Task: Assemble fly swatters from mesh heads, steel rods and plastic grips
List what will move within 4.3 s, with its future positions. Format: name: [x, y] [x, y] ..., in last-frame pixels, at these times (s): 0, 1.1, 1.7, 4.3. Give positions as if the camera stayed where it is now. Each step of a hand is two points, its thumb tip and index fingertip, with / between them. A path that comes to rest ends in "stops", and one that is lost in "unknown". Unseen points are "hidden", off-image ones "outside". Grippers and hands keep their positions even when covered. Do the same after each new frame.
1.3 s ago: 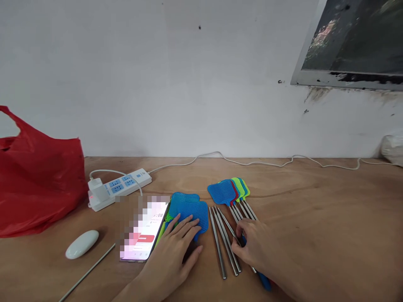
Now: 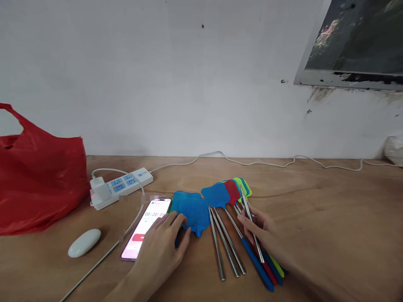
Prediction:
blue mesh swatter head: [194, 215] [196, 227] [195, 227] hidden
steel rod: [252, 225] [243, 233] [246, 237] [263, 260]
left hand: [186, 226]/[186, 230] [192, 236]/[190, 208] [185, 217]/[184, 215] unknown
right hand: [237, 213]/[243, 223] [234, 222]/[229, 231] [237, 229]/[235, 242] [238, 242]/[242, 271]

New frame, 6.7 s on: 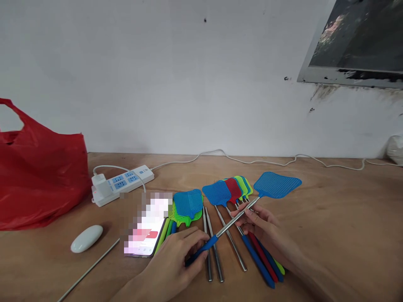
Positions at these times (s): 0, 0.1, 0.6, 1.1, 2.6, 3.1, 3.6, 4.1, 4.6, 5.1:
blue mesh swatter head: [276, 185] [277, 184] [279, 200] [270, 198] [225, 186] [224, 192] [221, 195] stops
blue mesh swatter head: [188, 202] [188, 202] [188, 202] [188, 202] [188, 202] [188, 202] [189, 204] [192, 209] [194, 213] [197, 221]
steel rod: [237, 217] [237, 217] [237, 226] [233, 226] [240, 223] [237, 221] [236, 224] stops
steel rod: [232, 239] [232, 239] [232, 239] [232, 239] [232, 239] [232, 239] [232, 239] [230, 235] [239, 230] [250, 228]
blue plastic grip: [201, 249] [202, 249] [205, 250] [203, 250] [262, 271] [261, 272] [261, 276] stops
left hand: [208, 251]/[211, 253] [208, 250]/[211, 253] [210, 252]/[215, 251] [210, 250]/[207, 255] [206, 252]/[210, 260] [204, 246]/[208, 252] [197, 235]/[195, 216] [195, 235]/[201, 222] [193, 232]/[199, 219] [198, 234]/[198, 215]
right hand: [245, 209]/[239, 211] [245, 209]/[238, 212] [235, 229]/[229, 229] [239, 216]/[231, 221] [237, 224]/[231, 209] [240, 225]/[232, 223] [231, 236]/[234, 239] [235, 241]/[238, 243] [237, 233]/[241, 235] [241, 210]/[235, 221]

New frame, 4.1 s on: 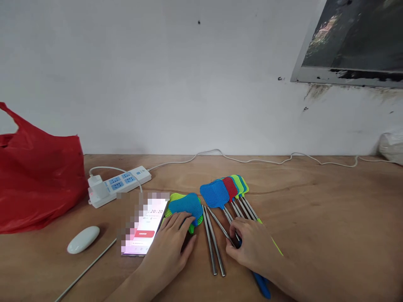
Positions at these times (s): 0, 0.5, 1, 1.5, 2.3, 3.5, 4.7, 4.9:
blue mesh swatter head: [187, 207] [190, 212] [192, 219] [194, 221] [190, 214] [194, 220] [223, 173] [221, 174]
steel rod: [225, 232] [233, 226] [242, 224] [240, 226] [246, 243] [256, 250] [249, 234] [249, 235]
left hand: [191, 233]/[197, 220] [190, 231]/[196, 218] [195, 232]/[195, 214] [193, 233]/[188, 205] [184, 206]/[182, 208] [192, 215]/[189, 221] [183, 220]/[184, 216] [181, 223]/[175, 227]
right hand: [231, 238]/[234, 240] [233, 230]/[237, 233] [235, 207]/[231, 219] [231, 213]/[229, 227] [228, 231]/[249, 252] [232, 235]/[248, 265] [236, 210]/[234, 223] [234, 210]/[233, 224]

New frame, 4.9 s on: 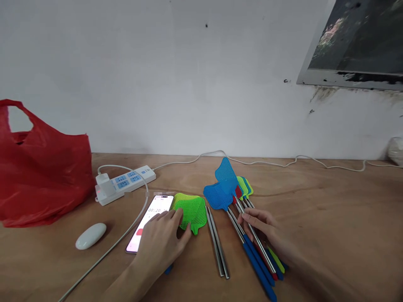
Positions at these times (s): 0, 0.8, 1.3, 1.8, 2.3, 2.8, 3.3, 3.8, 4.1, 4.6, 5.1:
blue mesh swatter head: [227, 174] [225, 176] [256, 171] [279, 186] [278, 196] [272, 191] [264, 197] [270, 192] [265, 182] [228, 186] [225, 190]
steel rod: [256, 237] [256, 235] [244, 226] [236, 219] [236, 225] [232, 220] [228, 223] [239, 220] [241, 217] [245, 215] [246, 216]
blue plastic grip: [169, 266] [191, 254] [203, 245] [206, 249] [207, 246] [202, 243] [201, 244] [218, 245] [222, 253] [273, 267] [269, 258]
left hand: [185, 222]/[179, 226] [195, 243]/[196, 241] [209, 242]/[208, 245] [213, 248]/[211, 251] [214, 246]/[214, 250] [210, 240]/[208, 250] [211, 240]/[208, 251] [212, 255]/[209, 262] [214, 247]/[212, 260] [207, 241]/[203, 258] [196, 225]/[197, 234]
right hand: [240, 211]/[238, 225] [240, 211]/[238, 224] [245, 206]/[237, 215] [244, 211]/[236, 213] [238, 221]/[230, 227] [255, 198]/[243, 205] [247, 206]/[235, 211] [254, 199]/[245, 208] [243, 212]/[235, 211] [243, 215]/[239, 202] [248, 217]/[242, 206]

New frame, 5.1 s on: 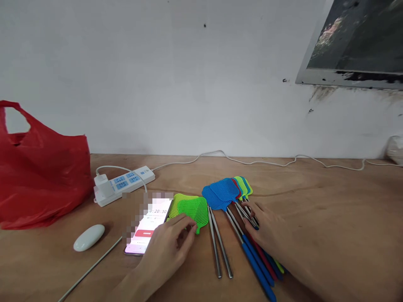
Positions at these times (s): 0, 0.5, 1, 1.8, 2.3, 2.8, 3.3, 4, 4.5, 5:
green mesh swatter head: [193, 211] [194, 212] [196, 219] [195, 216] [193, 218] [194, 219] [192, 219] [191, 219] [195, 205] [190, 204]
steel rod: [221, 243] [221, 243] [228, 236] [234, 219] [246, 214] [247, 219] [249, 239] [247, 240] [254, 220] [248, 236]
left hand: [195, 226]/[197, 235] [191, 230]/[196, 217] [198, 233]/[191, 211] [200, 230]/[189, 208] [199, 226]/[189, 209] [200, 225]/[189, 212] [197, 222]/[188, 211] [197, 223]/[188, 219] [191, 217]/[188, 206] [180, 205]/[179, 190]
right hand: [248, 218]/[242, 207] [229, 256]/[220, 252] [234, 247]/[227, 240] [241, 227]/[234, 226] [260, 206]/[250, 213] [261, 211]/[250, 217] [253, 248]/[242, 237] [247, 248]/[236, 239] [265, 224]/[242, 222] [250, 235]/[241, 238]

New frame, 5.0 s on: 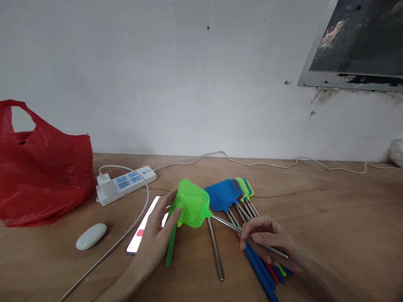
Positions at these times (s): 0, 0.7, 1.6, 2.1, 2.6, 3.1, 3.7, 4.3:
green mesh swatter head: [191, 204] [193, 209] [194, 218] [194, 216] [212, 181] [210, 185] stops
steel rod: [250, 237] [254, 245] [258, 250] [258, 253] [260, 234] stops
green plastic grip: [171, 246] [171, 246] [171, 246] [171, 246] [171, 246] [177, 243] [175, 251] [177, 258]
left hand: [181, 205]/[181, 190] [185, 212]/[185, 192] [195, 215]/[197, 211] [193, 213]/[197, 207] [182, 217]/[179, 224] [182, 222]/[168, 240] [182, 227]/[172, 241] [186, 233]/[172, 246]
right hand: [252, 236]/[243, 239] [242, 242]/[227, 232] [245, 249]/[227, 239] [241, 248]/[224, 238] [245, 220]/[234, 213] [243, 219]/[233, 215] stops

